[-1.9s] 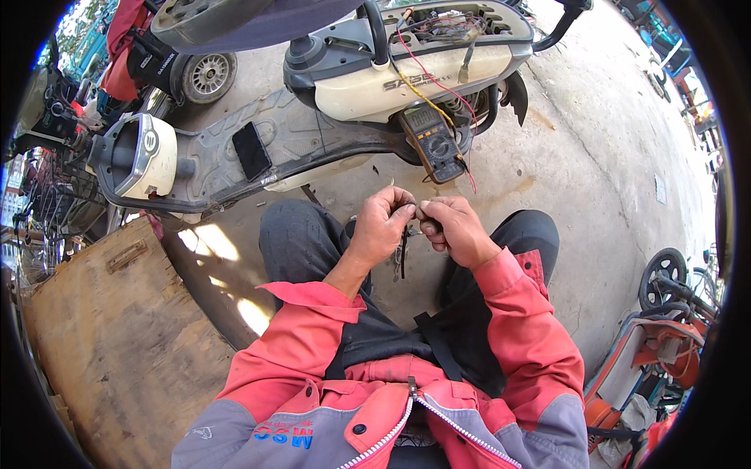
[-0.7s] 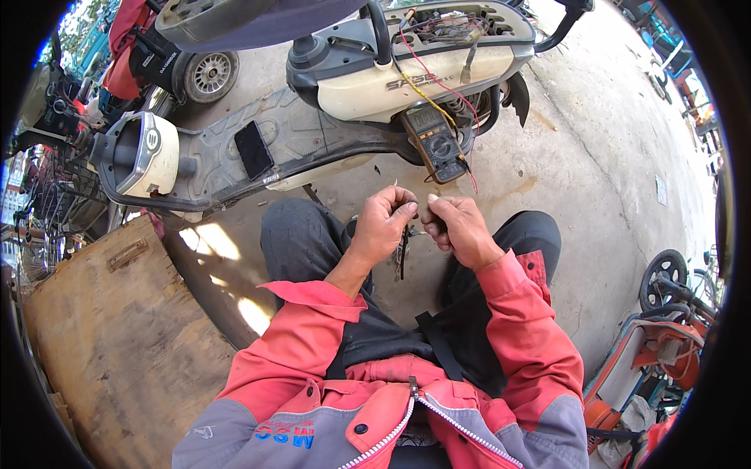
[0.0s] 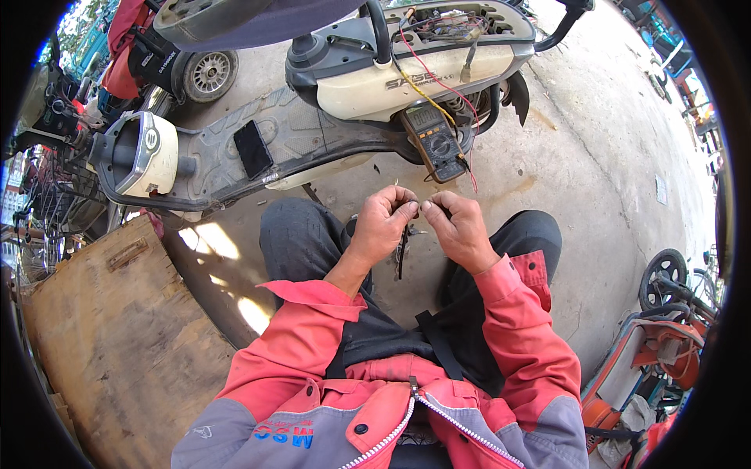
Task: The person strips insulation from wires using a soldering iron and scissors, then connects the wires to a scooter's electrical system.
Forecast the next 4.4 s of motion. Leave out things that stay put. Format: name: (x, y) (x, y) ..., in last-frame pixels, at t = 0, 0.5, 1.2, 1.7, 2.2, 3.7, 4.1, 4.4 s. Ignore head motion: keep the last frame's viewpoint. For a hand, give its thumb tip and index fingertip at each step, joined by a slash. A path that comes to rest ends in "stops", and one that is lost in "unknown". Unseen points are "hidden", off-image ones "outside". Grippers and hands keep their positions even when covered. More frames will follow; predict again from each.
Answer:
short wire bundle with black connector: (407, 229) (405, 230) (408, 229) (406, 235) (410, 237) (425, 232) stops
right hand: (428, 204)/(429, 208) (435, 203)/(436, 198) (433, 207)/(435, 206) (446, 205)/(445, 199) (435, 219)/(434, 209) (433, 216)/(434, 225) (436, 213)/(441, 233) (444, 207)/(443, 208)

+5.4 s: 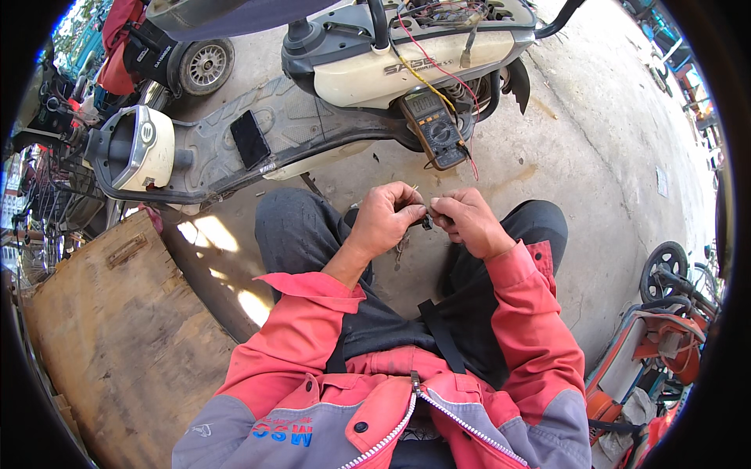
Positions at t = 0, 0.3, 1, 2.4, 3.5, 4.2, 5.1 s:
short wire bundle with black connector: (425, 220) (424, 218) (425, 218) (421, 224) (418, 240) (420, 238) (426, 214)
left hand: (424, 210)/(421, 206) (420, 206)/(418, 203) (422, 207)/(421, 203) (428, 222)/(427, 218) (425, 217)/(426, 220) (424, 220)/(421, 217) (425, 214)/(421, 212)
right hand: (436, 200)/(438, 221) (444, 192)/(442, 196) (434, 206)/(437, 205) (432, 217)/(431, 200) (434, 211)/(437, 215) (435, 212)/(439, 223) (439, 215)/(434, 199)

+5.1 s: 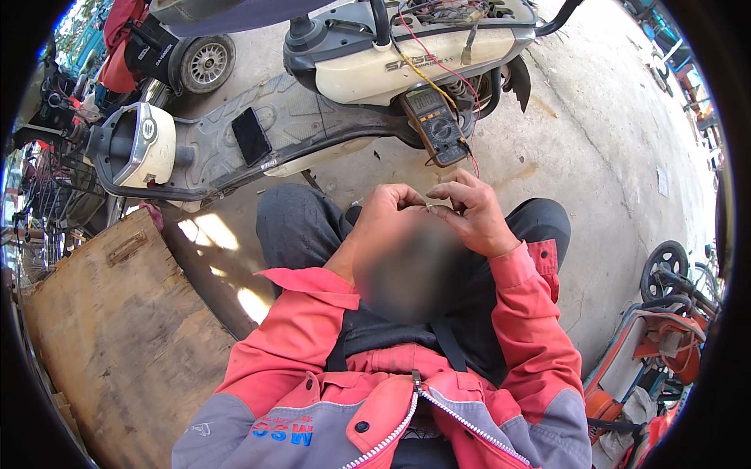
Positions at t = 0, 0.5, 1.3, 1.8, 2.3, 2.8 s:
short wire bundle with black connector: (427, 210) (430, 204) (434, 205) (426, 202) (414, 200) (413, 199)
left hand: (426, 210)/(423, 209) (428, 214)/(421, 210) (430, 212)/(422, 210) (416, 189)/(413, 188) (405, 181)/(406, 185) (408, 187)/(404, 182)
right hand: (440, 211)/(436, 194) (436, 205)/(440, 204) (442, 203)/(441, 219) (443, 201)/(441, 205) (410, 217)/(408, 211) (412, 216)/(409, 209)

